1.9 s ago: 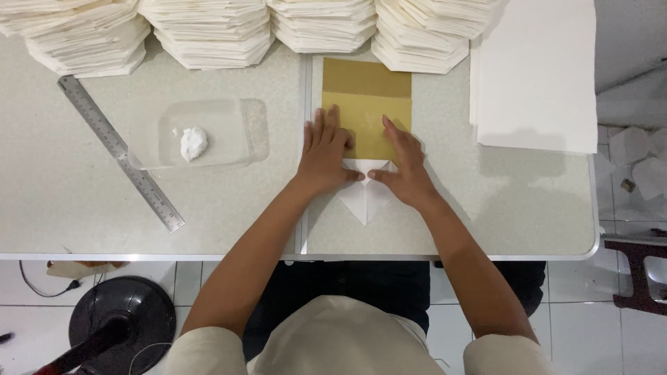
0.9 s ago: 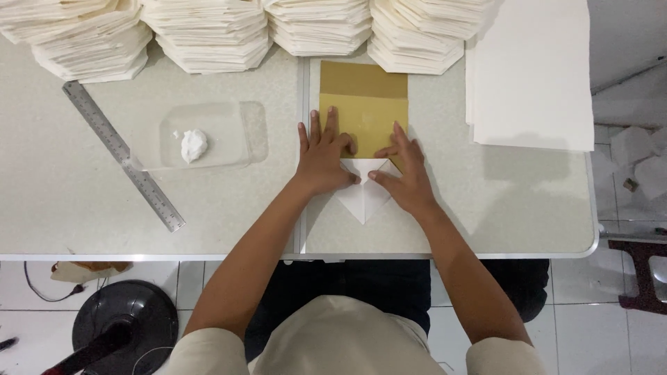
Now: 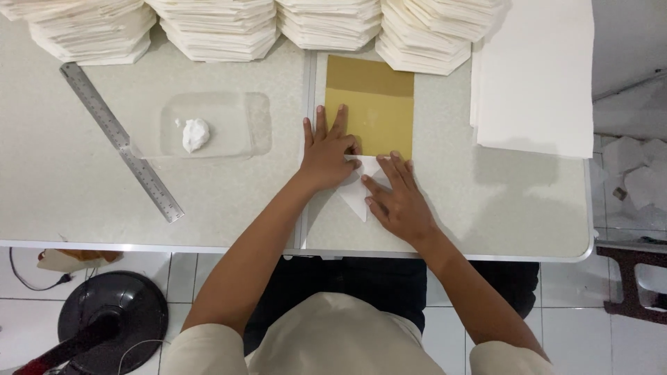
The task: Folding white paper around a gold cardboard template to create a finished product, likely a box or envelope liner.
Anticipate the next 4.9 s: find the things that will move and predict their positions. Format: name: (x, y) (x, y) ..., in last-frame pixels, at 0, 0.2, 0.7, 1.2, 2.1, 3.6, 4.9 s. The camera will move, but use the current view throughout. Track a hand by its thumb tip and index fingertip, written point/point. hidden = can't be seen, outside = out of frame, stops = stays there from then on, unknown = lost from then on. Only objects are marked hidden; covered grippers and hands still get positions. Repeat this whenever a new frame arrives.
left hand: (357, 164)/(357, 155) (357, 164)/(356, 155) (358, 164)/(356, 149) (361, 183)/(355, 148) (351, 208)/(360, 197) (350, 211)/(361, 202) (350, 193)/(347, 193)
right hand: (368, 198)/(362, 179) (368, 199)/(363, 178) (372, 210)/(369, 176) (372, 190)/(371, 162) (370, 220)/(363, 211) (370, 207)/(370, 189) (363, 191)/(368, 156)

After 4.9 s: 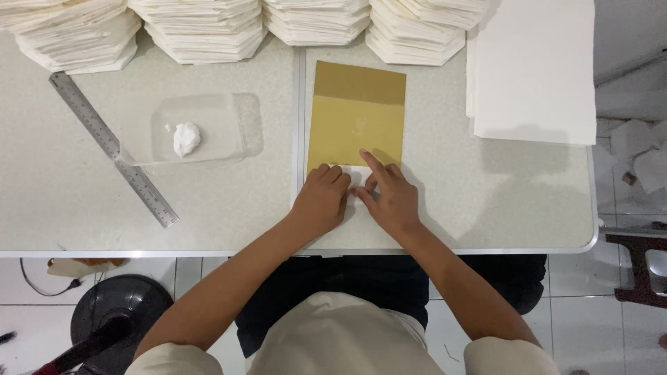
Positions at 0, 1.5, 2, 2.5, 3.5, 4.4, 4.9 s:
gold cardboard template: (357, 125) (358, 125) (359, 125) (358, 127) (386, 146) (389, 140) (391, 141)
folded white paper envelope: (355, 181) (347, 180) (355, 184) (352, 193) (345, 202) (355, 191) (359, 193)
left hand: (345, 191)/(343, 191) (332, 184)/(329, 179) (335, 189)/(331, 162) (334, 198)/(334, 188) (341, 179)/(337, 144) (338, 170)/(332, 134) (344, 182)/(344, 166)
right hand: (359, 189)/(362, 153) (330, 196)/(359, 130) (352, 204)/(386, 142) (357, 199)/(360, 165) (366, 229)/(363, 197) (359, 223)/(378, 144) (373, 204)/(379, 167)

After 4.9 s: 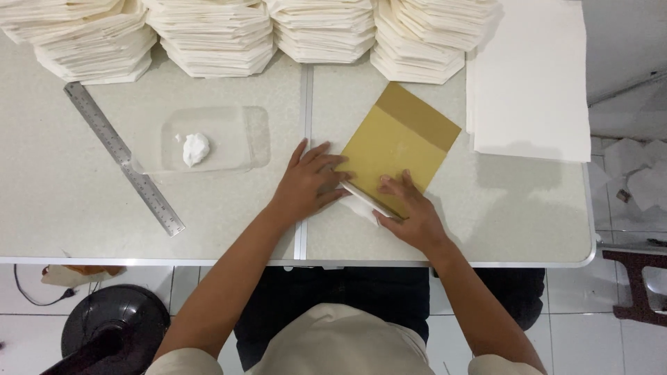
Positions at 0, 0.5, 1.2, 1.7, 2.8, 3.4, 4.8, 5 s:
gold cardboard template: (394, 154) (395, 151) (396, 148) (394, 148) (397, 152) (412, 150) (397, 187) (397, 185)
folded white paper envelope: (363, 204) (366, 203) (366, 201) (377, 206) (374, 205) (369, 200) (374, 119) (401, 180)
left hand: (348, 193)/(348, 177) (355, 195)/(351, 190) (364, 196)/(359, 198) (363, 200)/(360, 201) (358, 203)/(355, 200) (354, 200)/(348, 158) (315, 134)/(308, 139) (353, 162)/(345, 160)
right hand: (376, 215)/(383, 179) (363, 208)/(368, 180) (370, 199)/(362, 182) (370, 214)/(392, 166) (409, 154)/(427, 121) (456, 96)/(525, 64) (452, 144)/(498, 110) (467, 146)/(501, 115)

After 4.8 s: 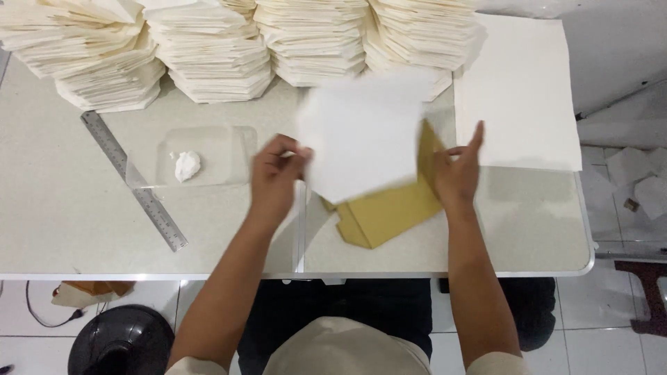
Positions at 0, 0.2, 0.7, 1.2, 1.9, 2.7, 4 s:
folded white paper envelope: (363, 135) (393, 192) (399, 196) (397, 197) (396, 212) (362, 170) (355, 172)
left hand: (307, 150)/(301, 155) (347, 177)/(340, 175) (352, 194)/(351, 182) (349, 206)/(351, 181) (352, 209)/(350, 176) (371, 232)/(375, 198) (349, 243)/(363, 214)
right hand: (442, 157)/(483, 124) (457, 158)/(487, 128) (361, 202)/(360, 164) (360, 185)/(366, 146) (377, 182)/(346, 148) (391, 222)/(393, 181) (394, 180)/(436, 134)

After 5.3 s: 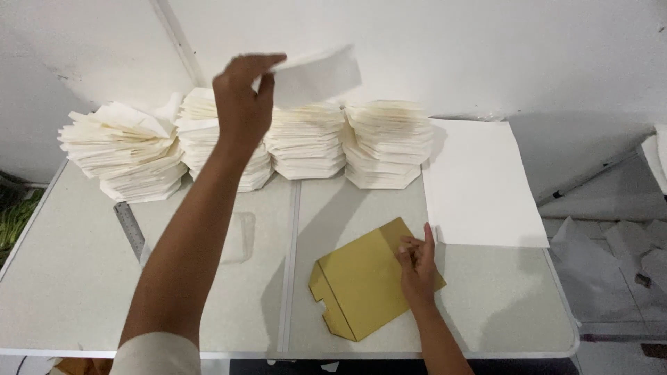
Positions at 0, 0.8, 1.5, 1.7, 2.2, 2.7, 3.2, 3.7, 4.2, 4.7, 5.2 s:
folded white paper envelope: (311, 79) (312, 106) (305, 105) (304, 102) (304, 102) hidden hidden hidden hidden hidden hidden
stack of folded white envelopes: (214, 144) (214, 144) (214, 144) (214, 144) (214, 144) (214, 144) (214, 144) (214, 144) (221, 133) (221, 125) (222, 126)
left hand: (267, 73)/(284, 56) (289, 102)/(301, 99) (342, 130)/(336, 93) (353, 145)/(342, 103) (343, 167)/(331, 136) (349, 170)/(350, 145) (347, 169)/(351, 146) (331, 196)/(323, 163) (235, 144)/(193, 161) (223, 134)/(186, 144) (241, 142)/(209, 159)
right hand: (402, 247)/(426, 223) (402, 246)/(426, 222) (398, 246)/(420, 221) (397, 247)/(419, 222) (415, 215)/(434, 198) (435, 124)/(449, 119) (441, 132)/(456, 132) (411, 206)/(431, 196) (403, 215)/(427, 200) stops

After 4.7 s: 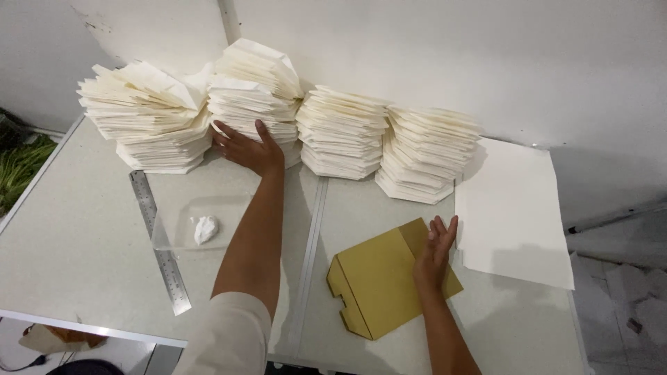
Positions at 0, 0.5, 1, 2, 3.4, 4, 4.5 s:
gold cardboard template: (390, 278) (390, 278) (390, 278) (377, 283) stops
left hand: (257, 118)/(215, 122) (274, 129)/(237, 141) (292, 156)/(258, 154) (353, 313)/(351, 270) stops
right hand: (437, 233)/(459, 218) (439, 234)/(460, 221) (435, 231)/(453, 215) (437, 240)/(470, 216) (478, 266)/(505, 238) (546, 255)/(592, 234) (561, 261)/(601, 232)

